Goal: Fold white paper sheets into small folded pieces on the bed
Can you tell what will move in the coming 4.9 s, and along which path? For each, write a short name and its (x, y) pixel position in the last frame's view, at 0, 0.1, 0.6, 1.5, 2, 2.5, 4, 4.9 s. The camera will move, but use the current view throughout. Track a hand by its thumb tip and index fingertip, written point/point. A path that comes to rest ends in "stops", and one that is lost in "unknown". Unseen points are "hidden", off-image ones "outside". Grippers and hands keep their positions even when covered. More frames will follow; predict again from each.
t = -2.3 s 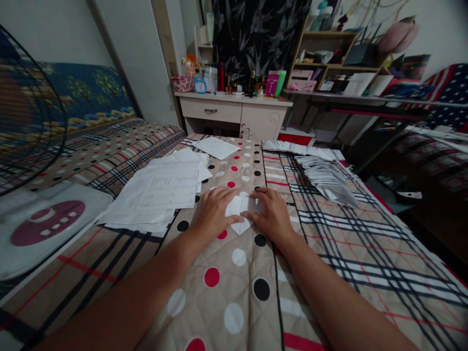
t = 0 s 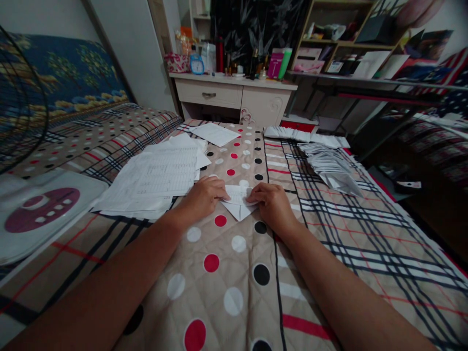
folded white paper sheet: (239, 201) (239, 201) (240, 201) (240, 200) (233, 183) (234, 186) (230, 187) (230, 185)
left hand: (219, 195)/(229, 201) (219, 196)/(229, 202) (218, 197)/(228, 202) (230, 203)/(224, 174) (239, 187)/(234, 179) (243, 191)/(235, 182) (217, 172)/(219, 176) (237, 186)/(228, 177)
right hand: (257, 199)/(245, 202) (258, 199)/(245, 202) (264, 199)/(253, 200) (254, 201)/(260, 185) (248, 193)/(250, 185) (241, 196)/(246, 195) (247, 190)/(252, 203) (241, 196)/(247, 206)

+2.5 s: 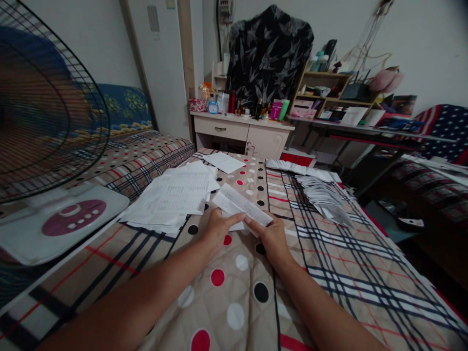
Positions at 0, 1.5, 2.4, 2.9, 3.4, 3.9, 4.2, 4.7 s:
folded white paper sheet: (240, 209) (236, 210) (236, 208) (237, 212) (235, 210) (231, 218) (246, 204) (244, 218)
left hand: (247, 214)/(241, 206) (227, 196)/(228, 199) (243, 209)/(235, 201) (223, 192)/(225, 201) (239, 206)/(234, 203) (221, 192)/(221, 207) (217, 198)/(217, 188) (238, 211)/(242, 213)
right hand: (246, 218)/(249, 217) (251, 213)/(254, 225) (245, 218)/(250, 227) (250, 217)/(251, 226) (246, 219)/(250, 232) (244, 235)/(250, 251) (255, 217)/(259, 234) (252, 220)/(255, 232)

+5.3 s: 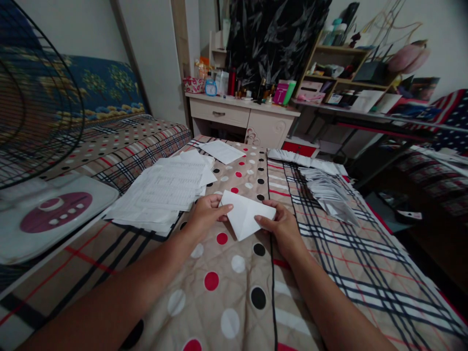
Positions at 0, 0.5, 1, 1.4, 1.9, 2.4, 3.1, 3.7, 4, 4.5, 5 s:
folded white paper sheet: (244, 214) (241, 222) (239, 230) (239, 231) (237, 229) (236, 228) (238, 231) (237, 231) (237, 231) (239, 228) (239, 224)
left hand: (237, 207)/(233, 202) (235, 217)/(234, 199) (231, 219)/(234, 216) (227, 220)/(233, 224) (225, 215)/(228, 217) (223, 213)/(227, 214) (224, 220)/(230, 229) (221, 220)/(229, 228) (221, 223)/(228, 229) (230, 229)/(235, 210) (237, 217)/(236, 212)
right hand: (255, 217)/(264, 204) (249, 226)/(252, 215) (252, 222)/(249, 224) (261, 229)/(247, 230) (256, 223)/(247, 223) (256, 222)/(245, 222) (260, 229)/(248, 231) (261, 233)/(247, 233) (251, 233)/(248, 234) (246, 230)/(254, 225) (247, 222)/(250, 219)

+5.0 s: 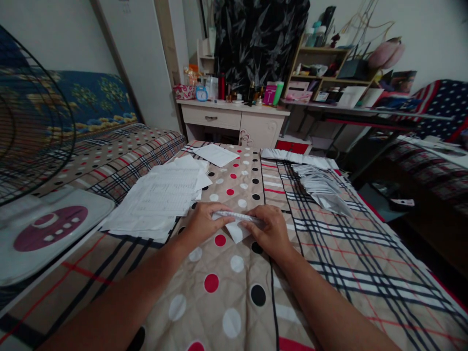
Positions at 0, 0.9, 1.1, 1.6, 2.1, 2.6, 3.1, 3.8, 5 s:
folded white paper sheet: (236, 224) (237, 227) (237, 227) (242, 217) (242, 221) (240, 224) (239, 224) (229, 206) (235, 214)
left hand: (233, 218)/(232, 213) (231, 212)/(230, 213) (230, 209)/(226, 217) (235, 214)/(231, 215) (236, 216)/(232, 217) (236, 218)/(234, 221) (227, 209)/(224, 216) (242, 215)/(233, 208) (232, 203)/(232, 212)
right hand: (243, 222)/(246, 219) (247, 218)/(250, 225) (245, 220)/(248, 226) (250, 215)/(259, 200) (251, 214)/(254, 216) (246, 218)/(245, 220) (254, 214)/(255, 220) (242, 214)/(244, 219) (243, 217)/(247, 231)

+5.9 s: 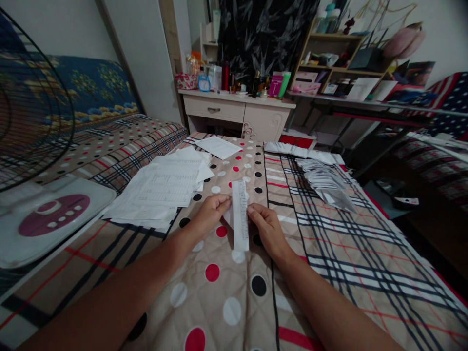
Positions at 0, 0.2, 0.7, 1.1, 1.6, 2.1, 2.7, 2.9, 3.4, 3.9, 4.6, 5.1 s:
folded white paper sheet: (239, 214) (239, 215) (247, 210) (247, 208) (249, 212) (248, 206) (244, 200) (242, 201) (239, 219) (238, 213) (242, 209) (246, 212)
left hand: (238, 201)/(238, 209) (239, 201)/(240, 207) (234, 207)/(250, 195) (236, 210)/(244, 208) (235, 218)/(243, 215) (235, 212)/(242, 216) (243, 204)/(239, 206) (242, 202)/(236, 210) (235, 247)/(238, 240) (242, 234)/(235, 228) (239, 219)/(239, 214) (239, 207)/(242, 204)
right hand: (247, 207)/(248, 222) (246, 208)/(246, 221) (247, 213)/(249, 212) (252, 211)/(252, 210) (254, 209)/(253, 212) (250, 210)/(249, 213) (260, 200)/(256, 187) (248, 209)/(251, 200) (245, 229)/(247, 231) (240, 229)/(246, 227) (247, 208)/(248, 216) (247, 205)/(243, 211)

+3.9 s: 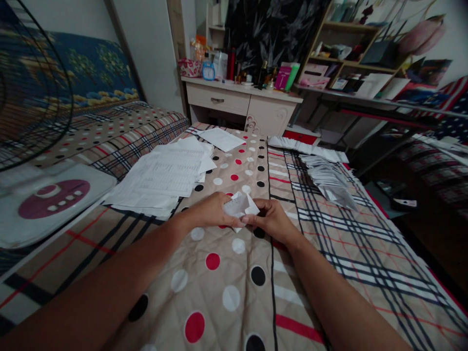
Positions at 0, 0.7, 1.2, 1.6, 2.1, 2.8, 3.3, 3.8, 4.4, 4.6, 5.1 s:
folded white paper sheet: (241, 206) (244, 201) (248, 205) (246, 205) (245, 206) (243, 207) (248, 196) (234, 206) (246, 201) (245, 203) (246, 207)
left hand: (243, 226)/(236, 220) (241, 211)/(240, 207) (241, 199)/(244, 196) (241, 197)/(244, 199) (245, 198)/(246, 198) (242, 196)/(243, 198) (240, 194)/(238, 192) (235, 189)/(236, 201) (229, 179)/(236, 173) (243, 205)/(247, 182) (241, 198)/(245, 195)
right hand: (242, 221)/(247, 220) (250, 200)/(250, 209) (250, 198)/(246, 203) (251, 195)/(248, 209) (245, 203)/(243, 206) (252, 197)/(247, 206) (257, 194)/(251, 194) (250, 203)/(248, 194) (256, 195)/(257, 196) (253, 197)/(254, 198) (252, 199)/(253, 199)

